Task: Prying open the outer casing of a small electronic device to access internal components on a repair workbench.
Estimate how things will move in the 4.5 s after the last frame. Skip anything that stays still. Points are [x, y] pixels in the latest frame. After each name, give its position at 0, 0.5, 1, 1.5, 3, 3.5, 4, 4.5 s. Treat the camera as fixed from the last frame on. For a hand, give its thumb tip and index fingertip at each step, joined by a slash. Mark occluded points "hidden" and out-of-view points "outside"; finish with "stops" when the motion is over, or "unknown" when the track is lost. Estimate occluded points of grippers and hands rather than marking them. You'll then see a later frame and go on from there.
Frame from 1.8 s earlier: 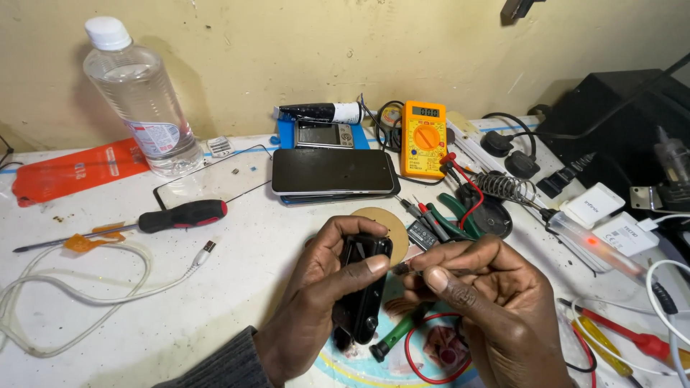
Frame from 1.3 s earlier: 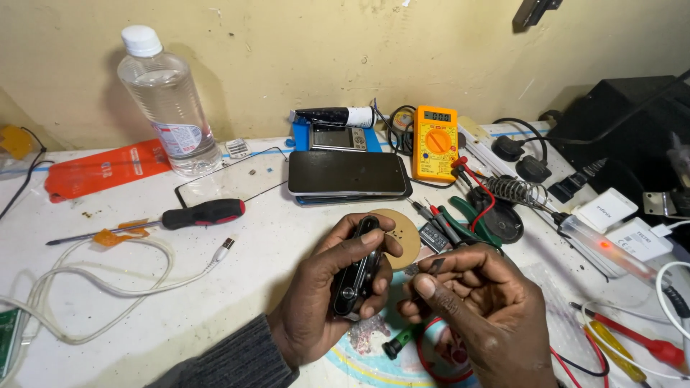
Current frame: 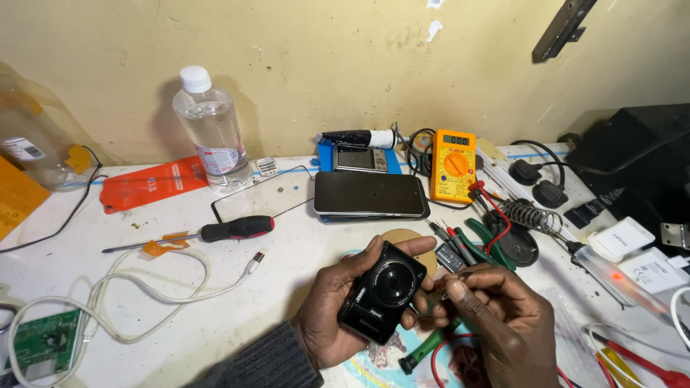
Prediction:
black compact digital camera: [382, 292] [383, 283] [372, 274] [368, 264] [385, 264] [391, 264] [403, 266] [416, 278]
thin metal pry tool: [440, 291] [435, 286] [420, 262] [413, 289] hidden hidden hidden [461, 289]
left hand: [378, 238]/[435, 244] [373, 231]/[426, 228] [343, 228]/[392, 210] [334, 225]/[380, 203] [379, 243]/[381, 241] [409, 276]/[398, 232] [424, 297]/[415, 234] [433, 313]/[428, 242]
right hand: [452, 288]/[458, 294] [445, 289]/[450, 291] [428, 265]/[426, 255] [405, 295]/[409, 276] [428, 275]/[422, 261] [445, 271]/[430, 262] [456, 283]/[446, 266] [448, 298]/[448, 275]

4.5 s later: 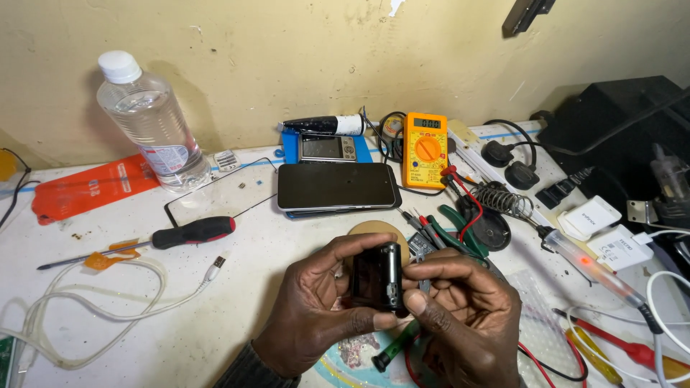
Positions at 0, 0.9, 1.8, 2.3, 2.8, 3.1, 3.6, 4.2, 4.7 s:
black compact digital camera: [376, 279] [363, 274] [371, 279] [376, 285] [375, 279] [373, 277] [376, 287] [374, 278] [378, 284]
thin metal pry tool: [424, 287] [397, 283] [396, 289] [404, 301] [403, 289] [400, 287] [404, 297] [411, 285] [406, 286]
left hand: [394, 316]/[389, 239] [366, 292]/[359, 237] [377, 298]/[377, 240] [403, 304]/[381, 242] [380, 298]/[375, 236] [377, 301]/[373, 236] [402, 308]/[385, 244] [383, 298]/[376, 236] [386, 303]/[386, 243]
right hand: [410, 297]/[411, 272] [405, 295]/[429, 300] [398, 295]/[423, 314] [401, 312]/[427, 313] [403, 292]/[423, 308] [399, 292]/[425, 313] [411, 300]/[443, 314] [405, 290]/[435, 302] [402, 293]/[423, 309]

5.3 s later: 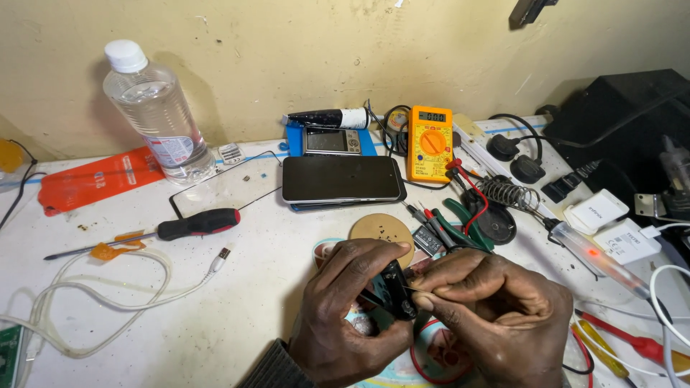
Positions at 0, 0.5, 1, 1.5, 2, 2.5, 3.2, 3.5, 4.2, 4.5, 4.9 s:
black compact digital camera: [390, 289] [393, 285] [392, 283] [393, 285] [388, 274] [373, 261] [378, 258] [377, 264] [379, 246] [374, 246] [370, 246]
thin metal pry tool: [415, 291] [425, 282] [427, 282] [418, 282] [430, 279] [433, 275] [416, 272] [426, 284] [428, 282] [420, 286] [417, 286]
left hand: [398, 316]/[406, 250] [392, 302]/[399, 243] [393, 301]/[395, 240] [396, 288]/[398, 241] [382, 278]/[381, 254] [366, 262]/[379, 243] [373, 273]/[372, 228] [367, 282]/[360, 240] [370, 253]/[351, 199] [363, 248]/[352, 208] [360, 243]/[353, 207]
right hand: [418, 301]/[448, 306] [413, 283]/[443, 298] [417, 285]/[447, 299] [409, 283]/[433, 303] [420, 284]/[449, 291] [430, 284]/[454, 284] [414, 279]/[432, 282] [406, 287]/[425, 288] [406, 283]/[427, 287] [404, 286]/[425, 294] [400, 289]/[419, 295]

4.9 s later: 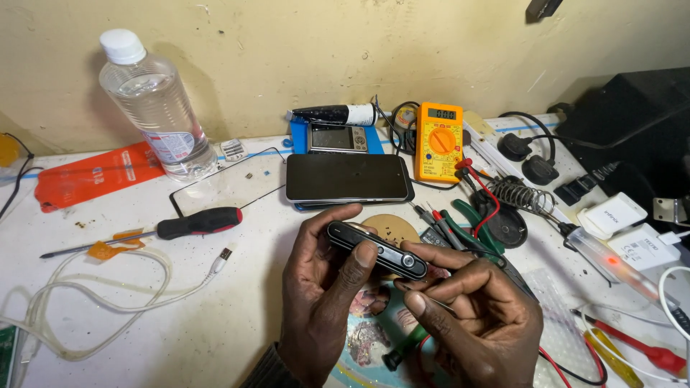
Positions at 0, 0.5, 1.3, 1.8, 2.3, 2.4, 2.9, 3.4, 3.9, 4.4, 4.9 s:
black compact digital camera: [377, 252] [375, 262] [367, 261] [367, 275] [385, 281] [385, 276] [389, 278] [388, 279] [386, 280] [387, 281] [391, 288]
thin metal pry tool: [427, 295] [416, 298] [419, 301] [435, 291] [450, 278] [449, 278] [456, 270] [451, 272] [442, 261] [434, 256] hidden
left hand: [367, 249]/[360, 210] [367, 259]/[358, 203] [392, 276]/[342, 200] [379, 263]/[361, 195] [421, 288]/[386, 222] [417, 282]/[388, 211] [413, 280]/[391, 259] [395, 268]/[387, 265] [401, 271]/[387, 263] [393, 269]/[391, 265] [397, 279]/[396, 269]
right hand: [409, 298]/[429, 306] [399, 301]/[417, 305] [397, 302]/[415, 306] [447, 300]/[464, 296] [447, 284]/[456, 281] [446, 285]/[455, 283] [454, 273]/[467, 274] [452, 279]/[461, 277] [454, 265]/[469, 267] [449, 266]/[443, 242] [423, 281]/[423, 265]

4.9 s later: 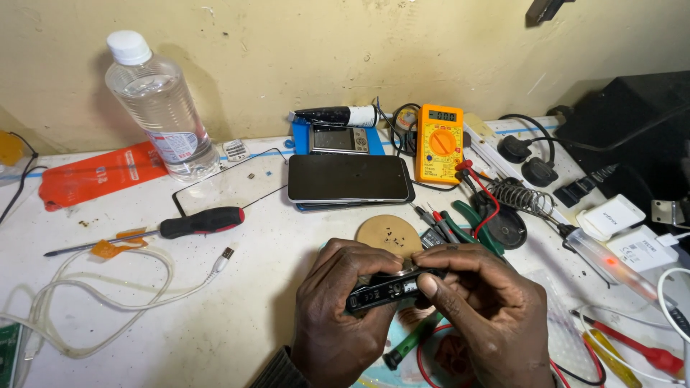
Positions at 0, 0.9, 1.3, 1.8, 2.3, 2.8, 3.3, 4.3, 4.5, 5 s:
black compact digital camera: [392, 288] [394, 285] [401, 266] [405, 256] [388, 261] [387, 260] [404, 248] [396, 258] stops
left hand: [398, 278]/[397, 268] [395, 286]/[395, 270] [399, 284]/[374, 240] [384, 264]/[363, 217] [360, 244]/[371, 220] [351, 238]/[367, 214] [383, 271]/[359, 206] [425, 292]/[353, 220] [424, 287]/[351, 217] [346, 247]/[335, 219]
right hand: [423, 281]/[424, 265] [415, 294]/[425, 266] [426, 279]/[442, 257] [426, 273]/[448, 255] [399, 285]/[426, 265] [397, 286]/[425, 267] [425, 272]/[442, 252] [429, 276]/[438, 255] [427, 278]/[437, 257] [410, 277]/[430, 260]

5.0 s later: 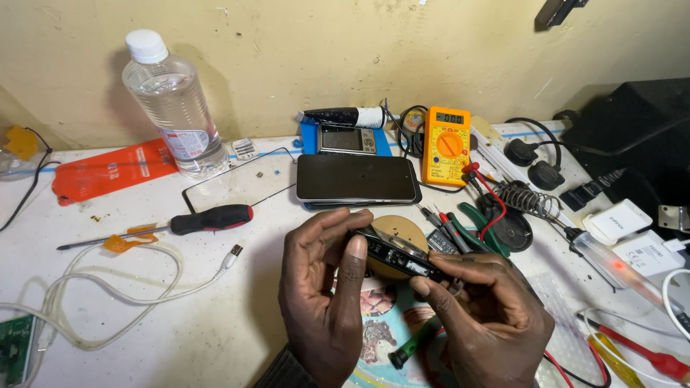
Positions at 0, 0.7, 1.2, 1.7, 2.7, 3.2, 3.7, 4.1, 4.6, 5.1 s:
black compact digital camera: [399, 257] [414, 268] [379, 234] [366, 249] [363, 255] [367, 259] [371, 271] [372, 270] [377, 257] [394, 272]
thin metal pry tool: hidden hidden [478, 250] [418, 277] [407, 292] [404, 295] [417, 304] [417, 311] [436, 286] [433, 294]
left hand: [356, 245]/[346, 217] [407, 268]/[406, 246] [383, 249]/[386, 211] [374, 242]/[362, 205] [361, 235]/[359, 207] [374, 243]/[358, 215] [367, 246]/[372, 221] [368, 243]/[388, 220] [377, 243]/[370, 210] [386, 242]/[387, 244]
right hand: [418, 276]/[437, 260] [453, 263]/[461, 245] [471, 255]/[499, 195] [421, 285]/[436, 268] [407, 301]/[431, 307] [406, 298]/[419, 321] [410, 311]/[445, 319] [409, 324]/[435, 322] [437, 297]/[469, 307] [429, 302]/[458, 314]

